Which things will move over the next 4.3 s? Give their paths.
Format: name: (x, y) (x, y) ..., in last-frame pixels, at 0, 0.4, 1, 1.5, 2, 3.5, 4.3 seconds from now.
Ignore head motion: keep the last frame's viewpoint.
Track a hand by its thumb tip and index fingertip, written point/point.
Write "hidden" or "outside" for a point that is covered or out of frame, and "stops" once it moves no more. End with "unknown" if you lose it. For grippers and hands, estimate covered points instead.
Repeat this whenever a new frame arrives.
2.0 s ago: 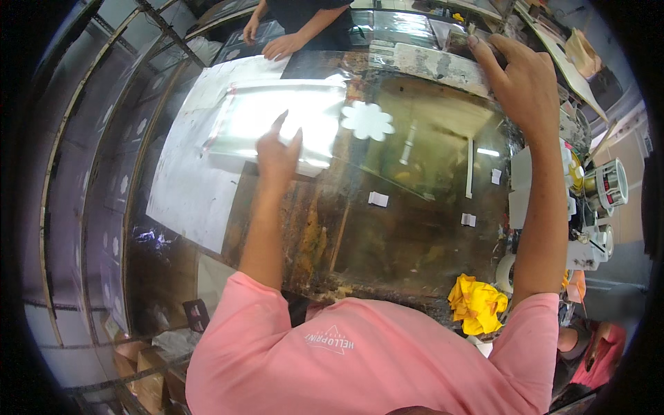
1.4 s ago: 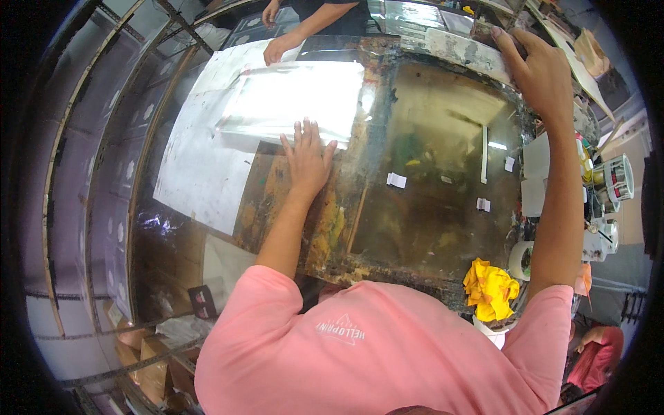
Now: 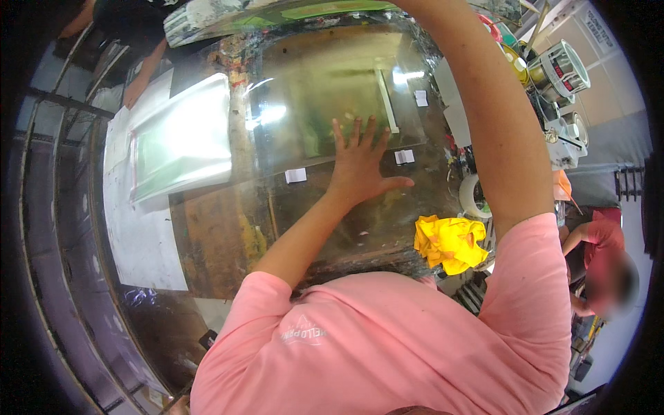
wooden screen-printing frame: (275, 15) (280, 18) (336, 81) (340, 92) (340, 92) (285, 1) (292, 9)
wooden squeegee: hidden hidden (349, 106) (358, 118) (339, 50) hidden outside
clear plastic sheet: (337, 112) (340, 115) hidden hidden hidden (328, 95) (181, 128)
left hand: (410, 185)/(385, 126) (411, 189)/(389, 130) (310, 160)/(267, 128) (323, 193)/(277, 156) (325, 191)/(271, 151) (267, 114)/(242, 99) (208, 164)/(184, 154)
right hand: outside outside (334, 121)/(349, 98) (339, 131)/(347, 117) (323, 63)/(328, 53) outside outside

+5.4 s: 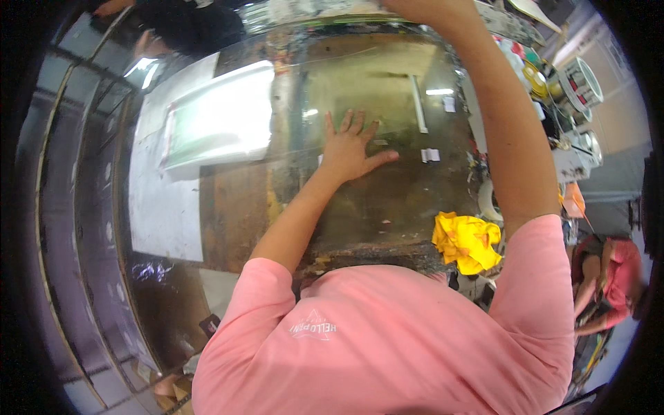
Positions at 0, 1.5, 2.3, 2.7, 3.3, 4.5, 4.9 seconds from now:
wooden screen-printing frame: (363, 12) (376, 67) (378, 92) (378, 92) (385, 81) (353, 6) (351, 17)
wooden squeegee: hidden (386, 69) (382, 72) (382, 57) (400, 120) outside outside
clear plastic sheet: (358, 109) (373, 132) hidden hidden hidden (254, 103) (226, 93)
left hand: (391, 153)/(372, 119) (329, 111)/(302, 91) (346, 184)/(309, 145) (349, 179)/(305, 138) (335, 140)/(295, 115) (203, 130)/(190, 120) (232, 142)/(207, 129)
right hand: outside (363, 62)/(385, 48) (362, 83)/(370, 72) (363, 65)/(368, 57) (376, 124)/(389, 105) outside outside

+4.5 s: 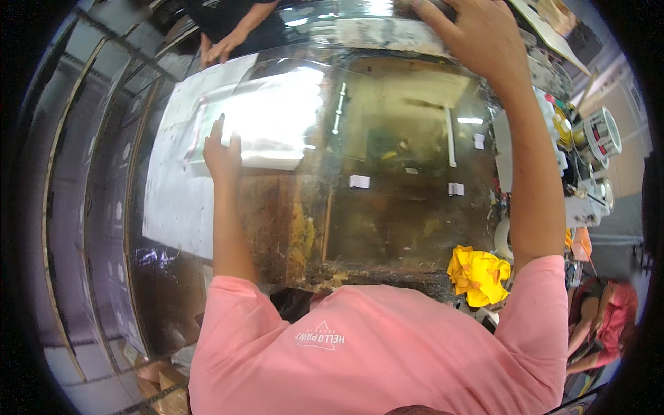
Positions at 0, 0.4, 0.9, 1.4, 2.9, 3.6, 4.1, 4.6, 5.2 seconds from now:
wooden screen-printing frame: (410, 36) (404, 45) (407, 48) (409, 41) (416, 54) (406, 61) (436, 61) (412, 55) (410, 52)
wooden squeegee: (436, 6) (434, 19) (433, 20) (431, 15) hidden hidden hidden hidden hidden
clear plastic sheet: (290, 112) (263, 97) (263, 97) hidden hidden hidden hidden hidden hidden
clear plastic sheet: hidden hidden (248, 126) (316, 121) (405, 141) (402, 139) (399, 138) (401, 138) (405, 138)
left hand: (236, 131)/(223, 118) (263, 147)/(239, 129) (275, 148)/(269, 141) (366, 152)/(353, 133) (415, 153)/(391, 115) (445, 177)/(435, 148) (446, 176)/(435, 147) unknown
right hand: (420, 6)/(447, 15) (425, 18)/(446, 9) (423, 22)/(444, 14) (417, 14)/(446, 25) (419, 20)/(448, 27) (414, 0)/(447, 13) (417, 6)/(448, 18) (418, 10)/(446, 23) (418, 14)/(447, 21)

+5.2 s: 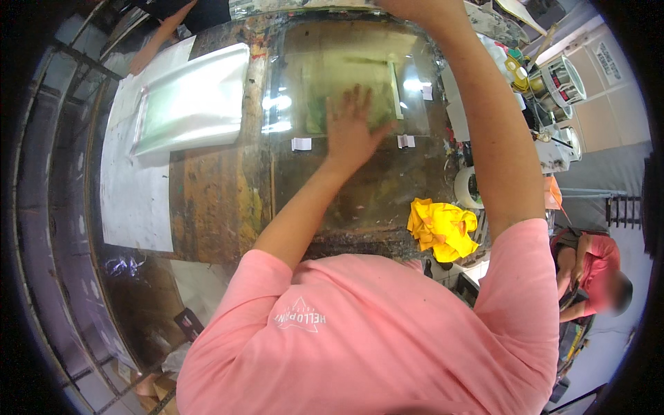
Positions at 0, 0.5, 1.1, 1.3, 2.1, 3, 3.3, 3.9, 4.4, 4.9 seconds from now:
wooden screen-printing frame: (342, 5) (357, 75) (360, 81) (360, 81) (372, 44) outside outside outside outside outside
wooden squeegee: hidden (371, 122) (355, 43) (359, 35) (375, 40) outside outside outside hidden hidden
clear plastic sheet: (347, 95) hidden hidden hidden (361, 105) (292, 83) (208, 80) (161, 59) hidden hidden
clear plastic sheet: hidden hidden hidden hidden hidden hidden hidden (190, 101) (289, 83) (349, 95)
left hand: (386, 116)/(359, 86) (320, 157)/(282, 127) (318, 169)/(282, 130) (320, 168)/(277, 125) (289, 89)/(242, 64) (222, 104)/(211, 89) (166, 117)/(153, 106) (223, 121)/(215, 113) (352, 148)/(329, 107) (405, 173)/(390, 115)
right hand: outside (352, 128)/(360, 120) (333, 46)/(341, 41) (333, 39)/(342, 32) (342, 43)/(361, 21) outside outside outside outside outside

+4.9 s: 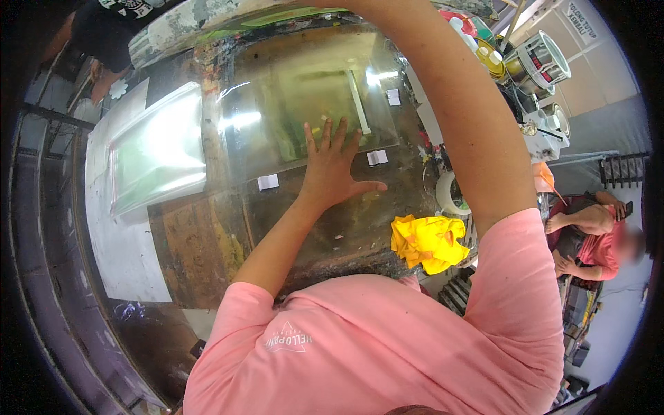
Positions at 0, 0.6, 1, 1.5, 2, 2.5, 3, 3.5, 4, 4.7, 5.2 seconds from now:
wooden screen-printing frame: (254, 18) (269, 15) (311, 87) (315, 95) (315, 95) (314, 94) (282, 49) (261, 11) (281, 15) (274, 22) (272, 20)
wooden squeegee: hidden hidden (325, 109) (331, 128) (311, 52) (338, 140) (287, 15) outside outside outside outside
clear plastic sheet: (309, 116) (305, 114) hidden hidden hidden hidden (306, 119) (304, 102) (191, 119) (170, 106) (170, 106)
clear plastic sheet: hidden hidden hidden hidden hidden hidden hidden hidden hidden (155, 159) (172, 144)
left hand: (382, 189)/(357, 128) (375, 175)/(348, 121) (277, 162)/(237, 140) (297, 200)/(249, 164) (296, 197)/(241, 162) (288, 182)/(240, 155) (290, 174)/(233, 146) (254, 120)/(225, 109) (151, 152)/(131, 149) (197, 164)/(187, 153) (206, 143)/(203, 142)
right hand: outside outside (299, 124)/(315, 102) (311, 148)/(311, 127) (285, 65)/(293, 52) (309, 156)/(325, 135) (261, 23)/(296, 8) outside outside outside outside

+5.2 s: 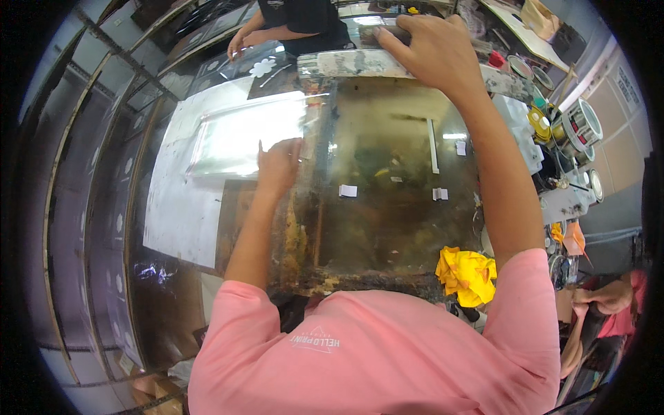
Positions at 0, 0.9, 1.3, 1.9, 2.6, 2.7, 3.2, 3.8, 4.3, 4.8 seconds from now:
wooden screen-printing frame: (384, 62) (379, 52) (376, 52) (393, 54) (401, 132) (402, 132) (402, 132) (403, 132) (400, 71) (380, 48)
wooden squeegee: (394, 37) hidden hidden hidden (405, 187) (407, 191) (396, 82) (410, 179) (408, 47) (396, 20)
clear plastic sheet: (272, 135) (388, 149) (390, 149) (391, 148) hidden hidden hidden hidden (390, 146) (357, 129)
left hand: (303, 144)/(297, 144) (451, 217)/(434, 164) (452, 218)/(437, 167) (451, 214)/(435, 172) (361, 207)/(333, 174) (363, 212)/(333, 174) (363, 214)/(328, 169) (362, 198)/(329, 162) (371, 200)/(333, 162) (292, 135)/(278, 120)
right hand: (379, 32)/(404, 28) (377, 17)/(408, 28) (379, 19)/(409, 30) (381, 30)/(408, 34) (389, 197)/(398, 186) (388, 200)/(396, 185) (379, 88)/(386, 84) (391, 183)/(406, 169) (386, 46)/(414, 50) (387, 18)/(419, 32)

